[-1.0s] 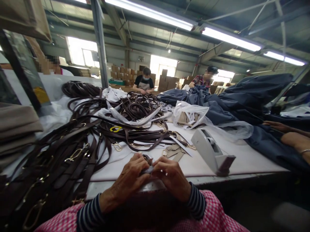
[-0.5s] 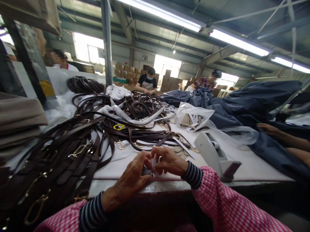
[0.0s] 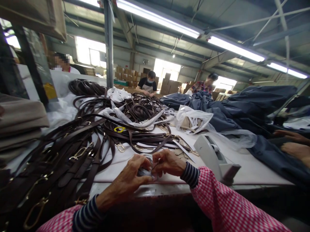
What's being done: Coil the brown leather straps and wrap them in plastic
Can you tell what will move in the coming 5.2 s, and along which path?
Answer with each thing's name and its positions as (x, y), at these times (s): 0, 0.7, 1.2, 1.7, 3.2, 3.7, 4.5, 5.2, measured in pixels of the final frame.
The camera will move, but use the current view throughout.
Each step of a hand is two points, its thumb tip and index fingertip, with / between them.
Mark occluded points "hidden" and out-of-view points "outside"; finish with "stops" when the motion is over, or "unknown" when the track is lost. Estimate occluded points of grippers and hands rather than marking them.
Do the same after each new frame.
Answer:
brown leather strap in plastic sleeve: (145, 169) (148, 168) (148, 157) (147, 153) (163, 156) (170, 160) (167, 165) (167, 169)
white paper strip: (152, 167) (150, 161) (149, 157) (149, 152) (164, 157) (172, 164) (167, 165) (166, 171)
left hand: (151, 178)/(151, 170) (153, 175)/(153, 175) (152, 158)/(148, 163) (150, 152)/(148, 156) (165, 155)/(162, 162) (171, 166)/(169, 172) (168, 163)/(165, 174) (166, 184)/(170, 174)
right hand: (150, 172)/(155, 169) (154, 168)/(153, 172) (157, 163)/(152, 162) (155, 170)/(151, 148) (240, 183)/(252, 198) (178, 166)/(178, 176) (170, 171)/(167, 176) (167, 170)/(171, 165)

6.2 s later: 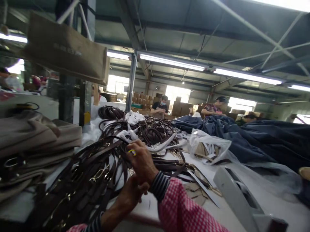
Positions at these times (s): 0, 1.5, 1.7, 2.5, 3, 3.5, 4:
brown leather strap in plastic sleeve: (156, 148) (229, 131) (256, 155) outside outside outside outside
right hand: (127, 156)/(125, 152) (230, 128)/(219, 129) (285, 152)/(266, 154) outside outside outside outside

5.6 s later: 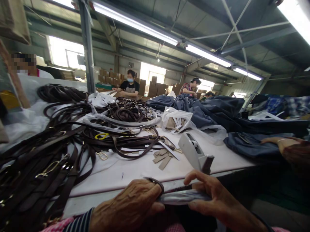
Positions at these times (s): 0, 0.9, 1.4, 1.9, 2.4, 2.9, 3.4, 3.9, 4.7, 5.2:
brown leather strap in plastic sleeve: (173, 195) (160, 166) (162, 175) (159, 173) (157, 155) (155, 159) (136, 177) (132, 181) stops
left hand: (159, 206)/(158, 203) (165, 161)/(165, 166) (164, 152)/(174, 173) (169, 191)/(162, 190) (160, 135)/(168, 148) (159, 167)/(156, 173) (137, 189)/(133, 188) (133, 191)/(131, 187) (132, 191)/(128, 184) (124, 190)/(132, 183)

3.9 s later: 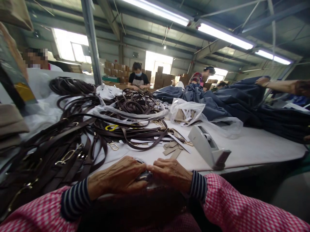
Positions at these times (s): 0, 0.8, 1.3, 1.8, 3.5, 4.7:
brown leather strap in plastic sleeve: (144, 173) (143, 173) (142, 172) (138, 169) (132, 148) (148, 144)
white paper strip: hidden hidden hidden hidden (175, 139) (164, 152)
left hand: (146, 182)/(143, 178) (145, 182)/(140, 175) (137, 180)/(144, 174) (132, 177)/(140, 171) (142, 141)/(133, 150) (149, 138)/(150, 144)
right hand: (151, 179)/(147, 172) (152, 178)/(145, 170) (149, 183)/(145, 178) (148, 171)/(139, 165) (180, 143)/(180, 144) (170, 156)/(174, 166)

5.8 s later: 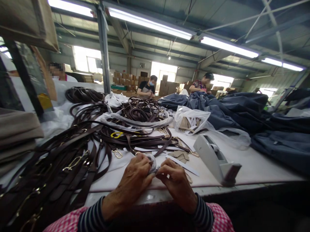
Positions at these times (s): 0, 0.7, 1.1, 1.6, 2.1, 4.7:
brown leather strap in plastic sleeve: (150, 164) (148, 172) (146, 174) (149, 172) (145, 168) (150, 153)
white paper strip: (156, 169) (152, 170) (153, 171) (152, 174) hidden (149, 157)
left hand: (152, 173)/(152, 176) (148, 177)/(152, 167) (150, 178)/(152, 170) (153, 178)/(152, 176) (153, 170)/(148, 176) (148, 156)/(145, 158)
right hand: (156, 175)/(155, 180) (155, 174)/(150, 171) (151, 172)/(153, 173) (154, 169)/(153, 173) (151, 169)/(151, 171) (212, 183)/(215, 192)

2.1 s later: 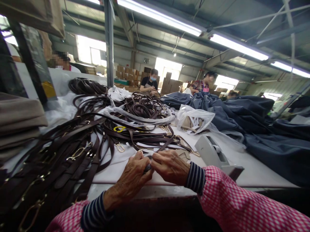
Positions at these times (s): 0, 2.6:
brown leather strap in plastic sleeve: (148, 164) (155, 149)
left hand: (155, 166)/(150, 171) (154, 153)/(149, 154)
right hand: (154, 165)/(153, 167) (215, 184)/(217, 192)

